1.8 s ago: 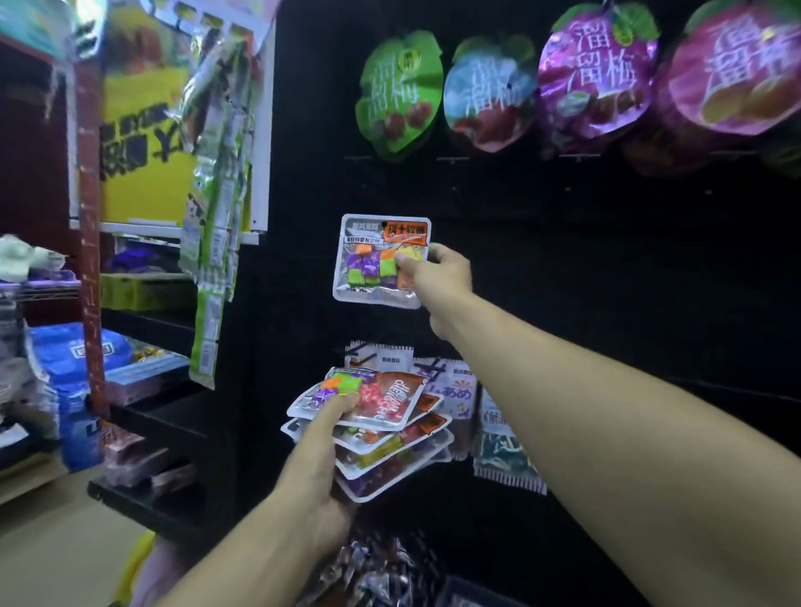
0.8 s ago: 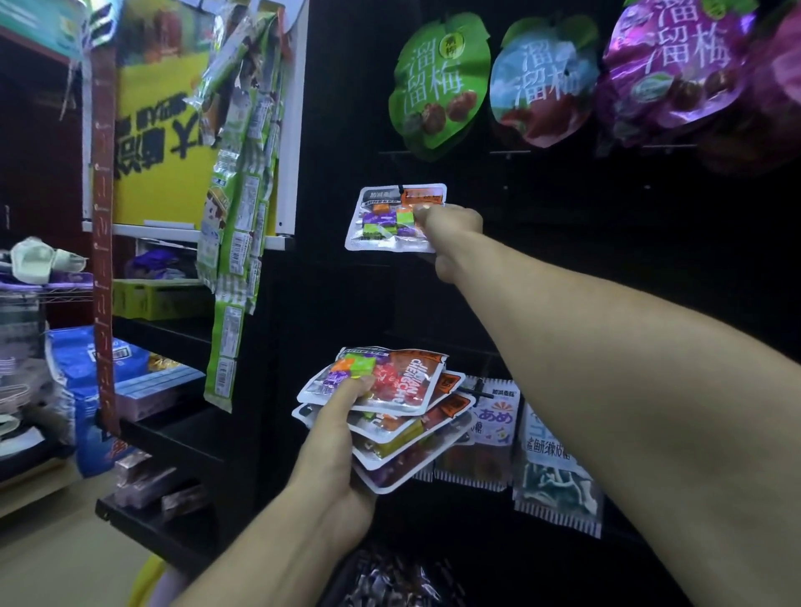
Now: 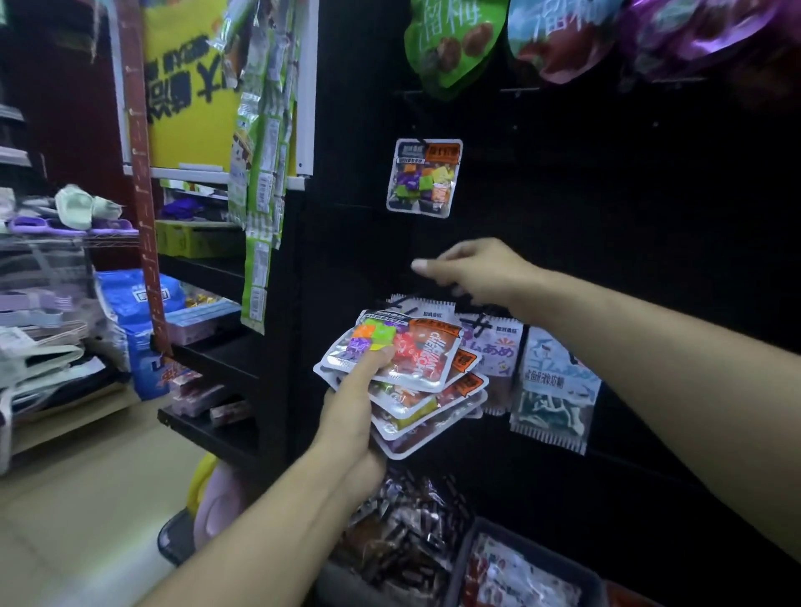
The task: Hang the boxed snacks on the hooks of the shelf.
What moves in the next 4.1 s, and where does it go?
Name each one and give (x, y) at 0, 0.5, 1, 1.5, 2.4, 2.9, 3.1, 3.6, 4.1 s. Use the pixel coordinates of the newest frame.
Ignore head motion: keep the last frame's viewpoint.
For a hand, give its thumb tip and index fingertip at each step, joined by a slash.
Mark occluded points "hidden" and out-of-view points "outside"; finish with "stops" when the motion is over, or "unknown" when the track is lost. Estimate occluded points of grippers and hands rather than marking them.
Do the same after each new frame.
orange-label cube candy packet: (393, 349) (464, 359) (449, 220) (416, 165) (404, 162) (406, 160) (406, 160) (425, 176) (432, 181)
orange-label cube candy packet: hidden (438, 428) (427, 373) (387, 324) (383, 332) (386, 338) (388, 336) (389, 336) (398, 379)
left hand: (401, 348)/(404, 354) (448, 400)/(445, 401) (442, 354)/(447, 364) (397, 305)/(408, 316) (388, 313)/(400, 321) (391, 319)/(398, 328) (394, 318)/(403, 325) (394, 320)/(407, 325) (401, 359)/(394, 369)
right hand: (412, 261)/(431, 272) (472, 377)/(491, 349) (466, 224)/(471, 208) (431, 162)/(434, 151) (426, 168)/(426, 154) (428, 163)/(429, 151) (431, 161)/(433, 150) (447, 179)/(443, 177) (416, 244)/(437, 233)

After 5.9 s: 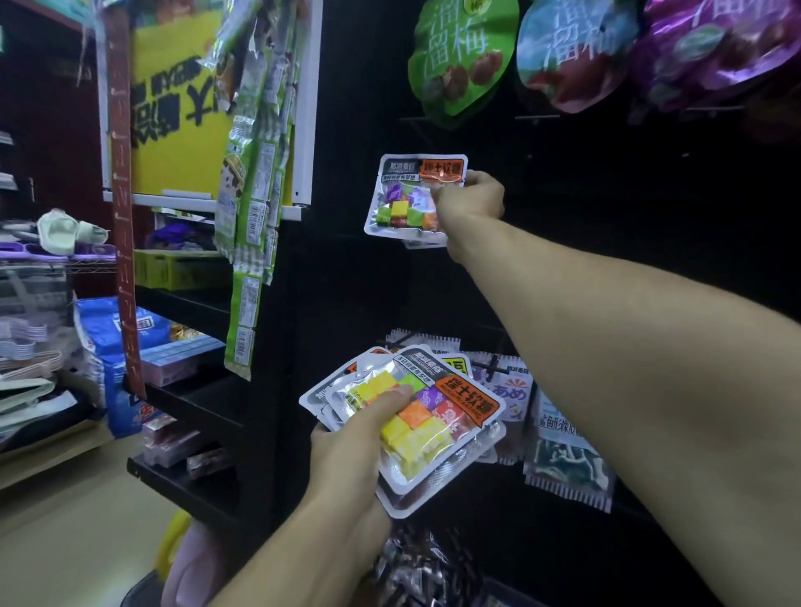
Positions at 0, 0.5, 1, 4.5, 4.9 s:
orange-label cube candy packet: (416, 198) (423, 203) (430, 209) hidden hidden
orange-label yellow cube candy packet: (416, 417) (407, 423) (399, 429) (443, 207) (443, 207)
orange-label cube candy packet: hidden hidden hidden (447, 540) (527, 570)
yellow-label jelly bean packet: hidden hidden hidden (491, 455) (576, 485)

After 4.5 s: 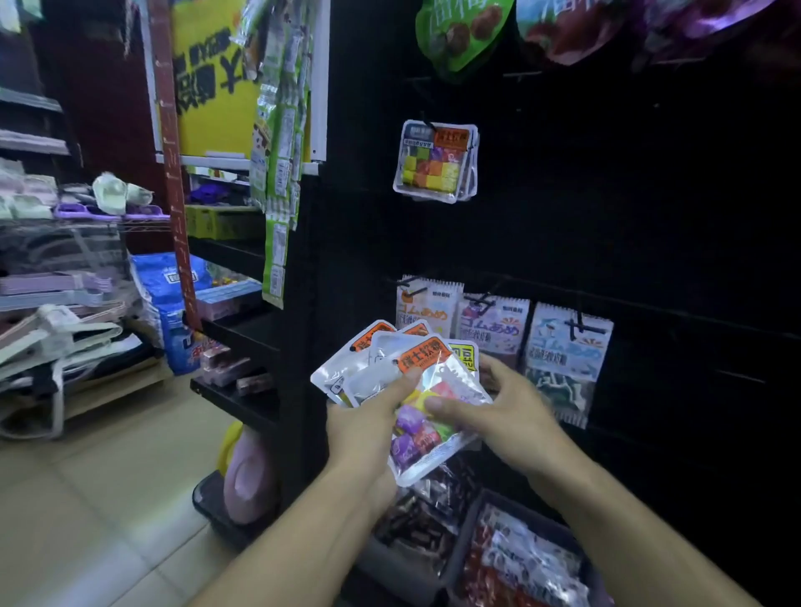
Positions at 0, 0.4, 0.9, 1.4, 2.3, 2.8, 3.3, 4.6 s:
orange-label cube candy packet: (425, 411) (486, 431) (500, 397) (440, 239) (418, 142) (421, 149) (428, 162) (435, 157)
yellow-label jelly bean packet: (464, 357) (532, 378) (443, 433) (422, 362) (394, 329) (388, 336) (399, 352) (616, 190)
left hand: (430, 372)/(408, 366) (466, 384)/(448, 379) (461, 395)/(437, 382) (419, 349)/(388, 339) (399, 326)/(373, 312) (394, 329)/(368, 316) (405, 346)/(382, 331) (514, 341)/(501, 335)
right hand: (428, 406)/(448, 366) (498, 408)/(502, 383) (523, 378)/(532, 382) (464, 235)/(464, 225) (445, 150)/(434, 142) (446, 154)/(444, 147) (462, 190)/(468, 178) (605, 184)/(606, 186)

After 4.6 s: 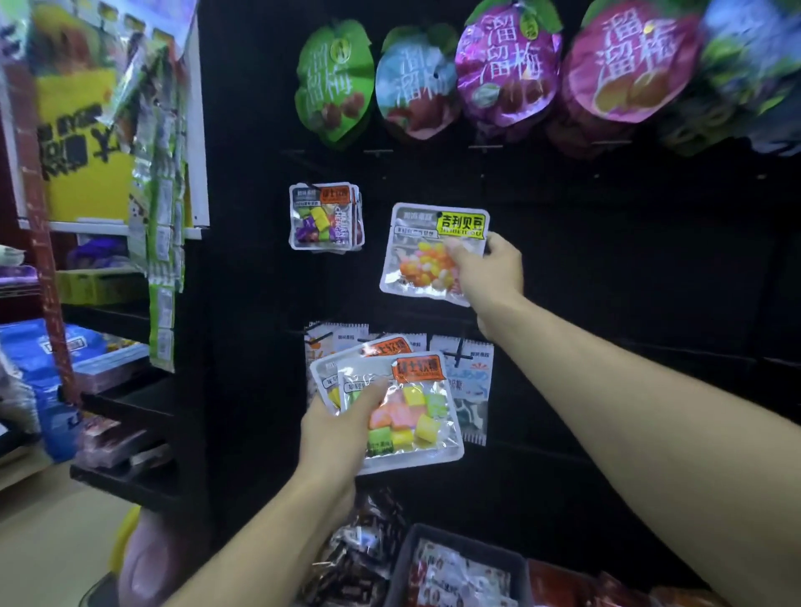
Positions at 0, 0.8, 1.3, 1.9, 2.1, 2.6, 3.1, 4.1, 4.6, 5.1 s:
yellow-label jelly bean packet: (434, 254) (377, 212) (380, 208) (403, 222) (391, 220) stops
orange-label cube candy packet: (398, 412) (355, 377) (359, 382) (349, 382) (344, 382) (349, 411) (368, 316) (295, 210) (300, 217) (304, 224)
orange-label cube candy packet: (354, 362) (325, 333) (328, 337) (318, 337) (310, 338) (310, 354) (310, 412) (261, 361) (268, 367) (264, 382)
orange-label cube candy packet: hidden hidden hidden hidden hidden hidden (341, 446) (287, 399) (294, 405) (293, 420)
left hand: (389, 380)/(381, 375) (353, 359)/(353, 349) (358, 364)/(356, 354) (346, 364)/(347, 354) (339, 362)/(342, 354) (314, 361)/(326, 366) (274, 391)/(293, 407) (261, 350)/(244, 349) (266, 360)/(254, 358) (263, 373)/(249, 371)
right hand: (450, 241)/(451, 243) (396, 202)/(396, 204) (400, 198)/(399, 197) (425, 220)/(415, 220) (414, 230)/(430, 215) (363, 414)/(367, 403) (380, 303)/(383, 302) (310, 195)/(320, 200) unknown

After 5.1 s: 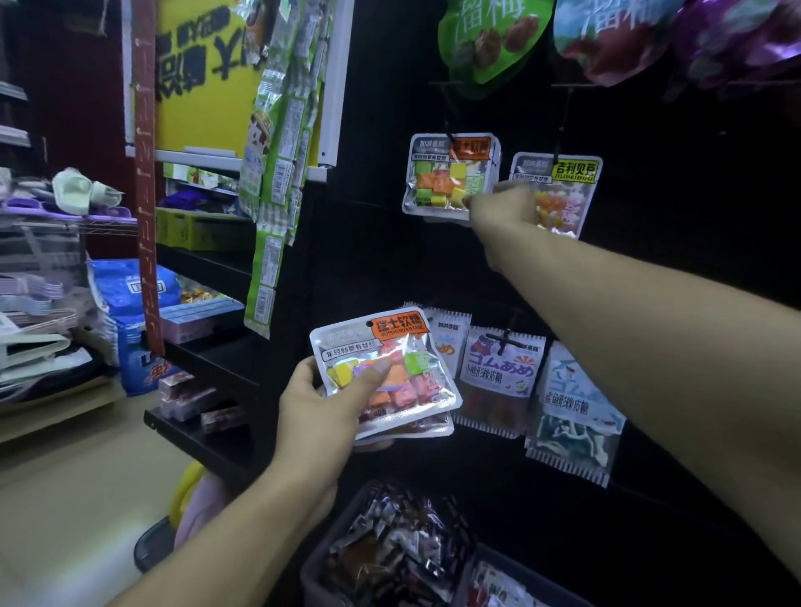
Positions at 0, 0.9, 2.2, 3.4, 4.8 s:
orange-label cube candy packet: (449, 176) (464, 167) hidden hidden hidden
orange-label cube candy packet: (386, 372) (534, 273) (448, 177) hidden hidden
orange-label cube candy packet: (419, 429) (425, 393) (406, 355) (443, 152) hidden
left hand: (390, 362)/(365, 354) (386, 376)/(399, 368) (370, 335)/(388, 328) (441, 186)/(410, 147) outside
right hand: (469, 203)/(487, 195) (537, 272)/(548, 268) (473, 209)/(499, 208) (466, 145)/(466, 148) outside

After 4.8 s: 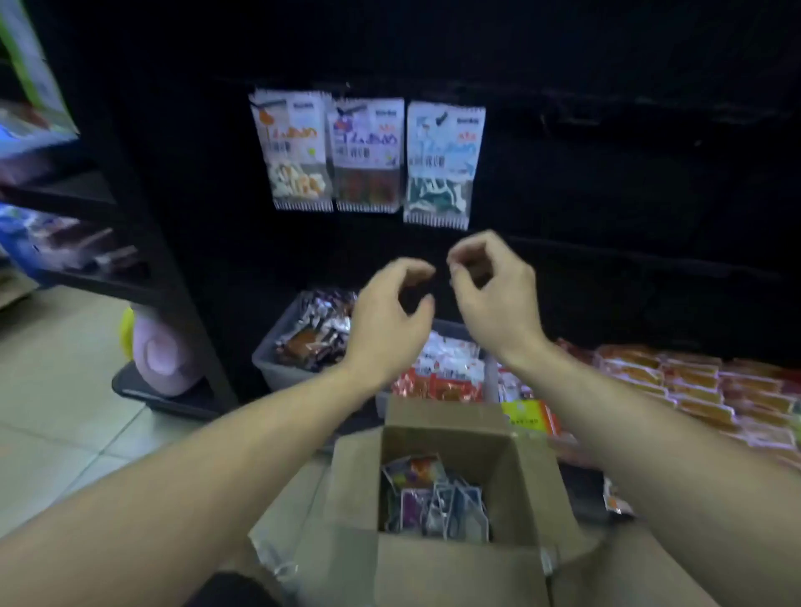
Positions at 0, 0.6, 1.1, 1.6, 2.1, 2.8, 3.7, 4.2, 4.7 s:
bunch of blue- and purple-label candy packets: (436, 511) (434, 508) (428, 515) (433, 489) (451, 402) (452, 395) (449, 401) (472, 458) (479, 475)
left hand: (426, 300)/(432, 274) (424, 524)/(416, 475) (407, 523)/(412, 484) (413, 467)/(416, 431) (423, 374)/(451, 384) (437, 409)/(430, 381) (414, 434)/(439, 395) (446, 421)/(452, 443) (458, 496)/(470, 475)
right hand: (459, 263)/(455, 258) (464, 517)/(437, 489) (446, 515)/(441, 508) (467, 503)/(465, 467) (467, 405)/(458, 397) (470, 413)/(462, 395) (467, 408)/(456, 398) (475, 465)/(455, 443) (472, 484)/(455, 437)

